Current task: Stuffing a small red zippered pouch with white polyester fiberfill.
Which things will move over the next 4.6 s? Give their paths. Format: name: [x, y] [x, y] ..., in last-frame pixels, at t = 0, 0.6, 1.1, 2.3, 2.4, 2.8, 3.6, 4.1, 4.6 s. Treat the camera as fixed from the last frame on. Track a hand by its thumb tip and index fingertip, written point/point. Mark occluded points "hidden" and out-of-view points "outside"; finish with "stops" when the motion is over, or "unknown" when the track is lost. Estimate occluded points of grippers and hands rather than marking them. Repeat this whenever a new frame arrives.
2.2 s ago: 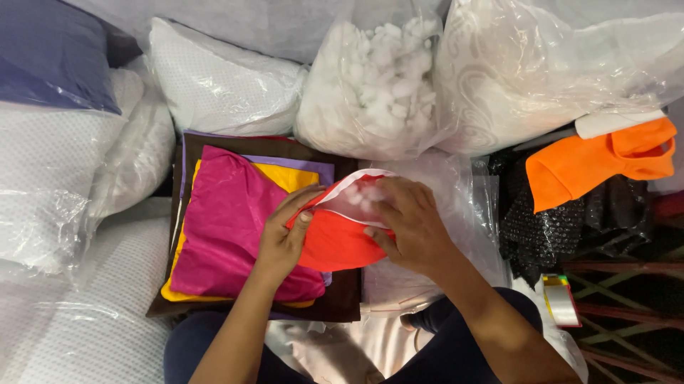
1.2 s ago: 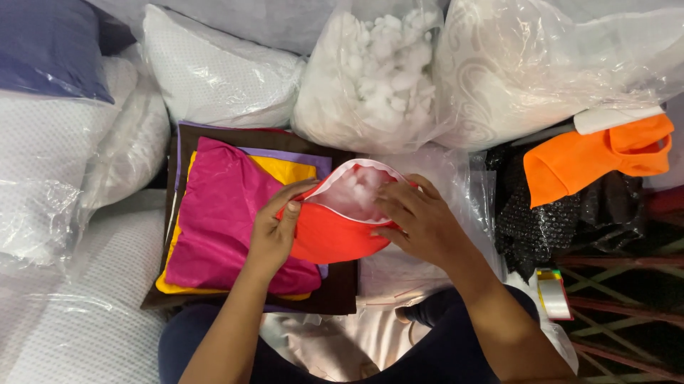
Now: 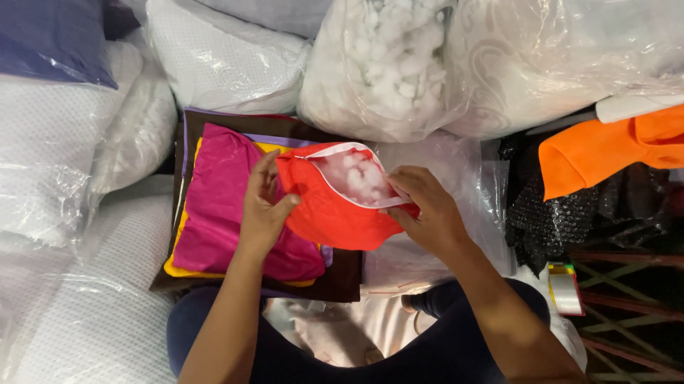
red zippered pouch: [342, 197] [327, 212] [324, 207] [332, 205] [331, 204] [331, 207] [326, 210] [323, 207] [326, 204]
left hand: [303, 194]/[276, 149] [276, 166]/[277, 168] [298, 161]/[293, 156] [305, 219]/[299, 197] [305, 219]/[303, 197] [304, 203]/[304, 205] [308, 199]/[312, 195] [283, 197]/[294, 191] [314, 197]/[322, 199]
right hand: [384, 205]/[388, 178] [360, 246]/[357, 221] [342, 241]/[344, 218] [352, 216]/[380, 169] [364, 204]/[376, 174] [364, 195]/[360, 199] [353, 190]/[341, 187] [333, 206]/[333, 197] [328, 210]/[321, 195]

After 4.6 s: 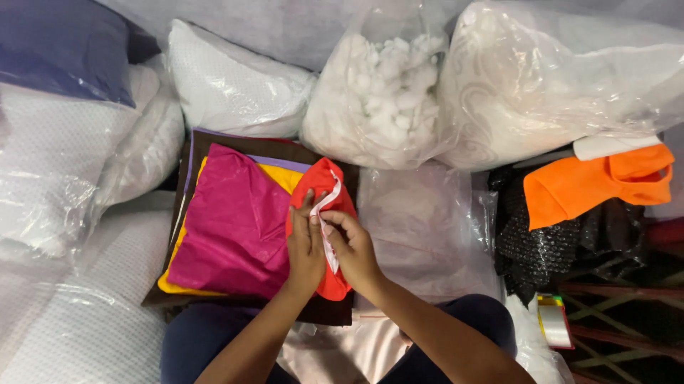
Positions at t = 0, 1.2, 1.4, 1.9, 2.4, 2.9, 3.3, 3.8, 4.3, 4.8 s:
red zippered pouch: [325, 222] [336, 217] [334, 220] [326, 231] [332, 231] stops
handful of white fiberfill: hidden hidden hidden hidden hidden hidden outside [406, 84] [400, 93] [370, 89]
left hand: [314, 214]/[321, 216] [272, 191]/[298, 190] [292, 181]/[292, 160] [296, 171]/[299, 169] stops
right hand: [326, 228]/[320, 213] [372, 208]/[371, 198] [370, 213]/[370, 200] [385, 192]/[381, 178] [358, 44]/[357, 47] [351, 52]/[366, 22] outside [399, 94]/[406, 74] [410, 124]/[389, 90] [380, 97]/[368, 91]

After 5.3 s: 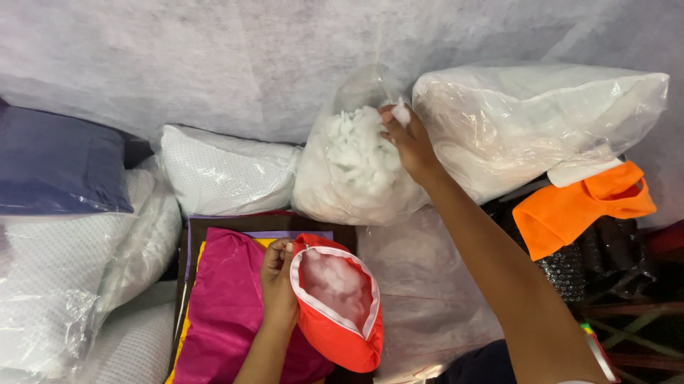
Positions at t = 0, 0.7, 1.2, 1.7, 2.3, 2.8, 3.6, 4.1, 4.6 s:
red zippered pouch: [337, 302] [337, 298] [327, 303] [329, 301] [328, 279] [342, 282] [345, 287] [341, 277] [347, 286]
handful of white fiberfill: [400, 113] [362, 237] [316, 271] hidden hidden hidden hidden hidden hidden
left hand: [290, 247]/[294, 247] [285, 242]/[292, 240] [284, 243]/[289, 239] [279, 244]/[284, 243] [262, 254]/[265, 253] [313, 277]/[316, 258] [334, 273]/[330, 258] [316, 263]/[305, 262] [305, 262]/[300, 258]
right hand: [386, 113]/[380, 113] [387, 254]/[371, 221] [327, 304]/[315, 278] [340, 346]/[325, 302] [357, 297]/[355, 293] [350, 310]/[344, 271] [346, 307]/[340, 287] [370, 291]/[369, 277] [371, 301]/[366, 269]

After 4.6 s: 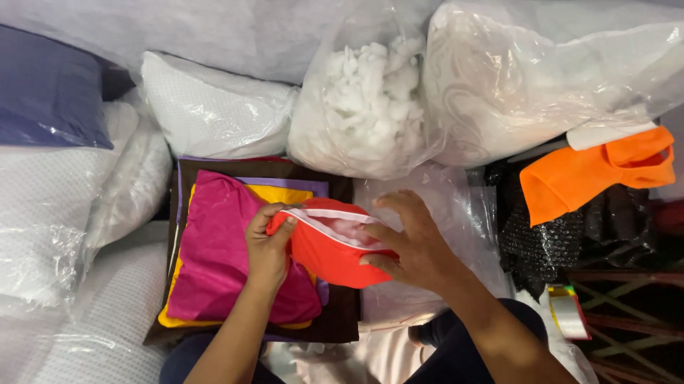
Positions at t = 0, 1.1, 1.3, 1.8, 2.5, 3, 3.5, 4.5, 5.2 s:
red zippered pouch: [339, 242] [334, 232] [337, 235] [323, 286] [354, 286] [362, 267] [367, 265] [355, 246] [353, 255]
left hand: [297, 215]/[292, 211] [293, 218]/[279, 216] [295, 217]/[280, 218] [273, 290]/[266, 272] [336, 279]/[332, 283] [328, 274]/[334, 277] [349, 265]/[340, 236] [349, 251]/[330, 229] [325, 260]/[324, 239]
right hand: [361, 260]/[359, 227] [390, 211]/[388, 201] [395, 217]/[395, 218] [343, 323]/[338, 294] [380, 294]/[385, 292] [349, 276]/[344, 275] [377, 271]/[365, 273] [361, 250]/[363, 233] [372, 248]/[364, 246]

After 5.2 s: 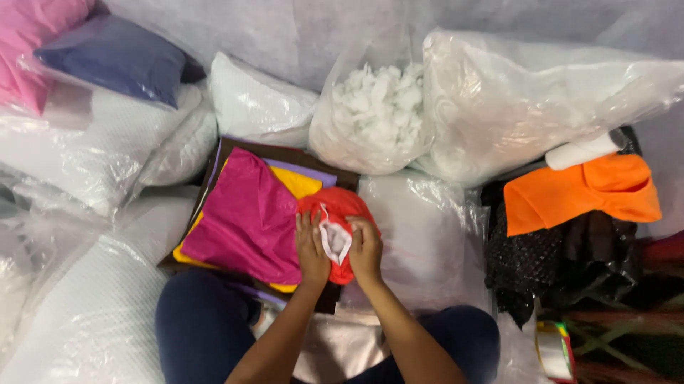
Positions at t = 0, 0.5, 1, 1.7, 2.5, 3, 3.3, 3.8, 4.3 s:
red zippered pouch: [339, 229] [337, 233] [344, 233] [341, 231] [325, 237] [309, 245] [325, 241] stops
left hand: [315, 229]/[318, 212] [313, 228]/[318, 205] [325, 230]/[335, 211] [309, 224]/[309, 201] [303, 227]/[277, 210] [289, 246]/[284, 233] [297, 246]/[291, 234] [290, 237]/[295, 236] [293, 233]/[295, 239]
right hand: [356, 226]/[349, 222] [344, 234]/[343, 224] [335, 247]/[331, 231] [381, 221]/[370, 216] [330, 241]/[319, 231] [325, 244]/[323, 221] [321, 255]/[329, 222] [311, 254]/[316, 221] [307, 266]/[301, 238]

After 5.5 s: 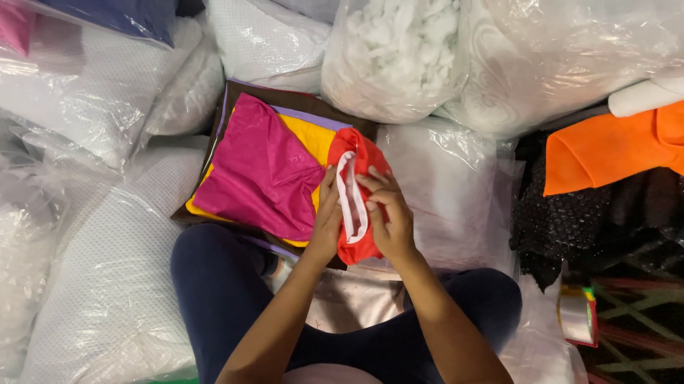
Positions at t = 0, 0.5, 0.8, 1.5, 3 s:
red zippered pouch: [359, 195] [358, 193] [358, 197] [357, 196] [346, 188]
left hand: [339, 197]/[345, 170] [330, 198]/[334, 168] [342, 198]/[339, 170] [345, 198]/[338, 184] [329, 174]/[335, 157]
right hand: [369, 199]/[367, 201] [351, 205]/[344, 190] [346, 207]/[346, 193] [349, 194]/[347, 190] [336, 191]/[334, 176]

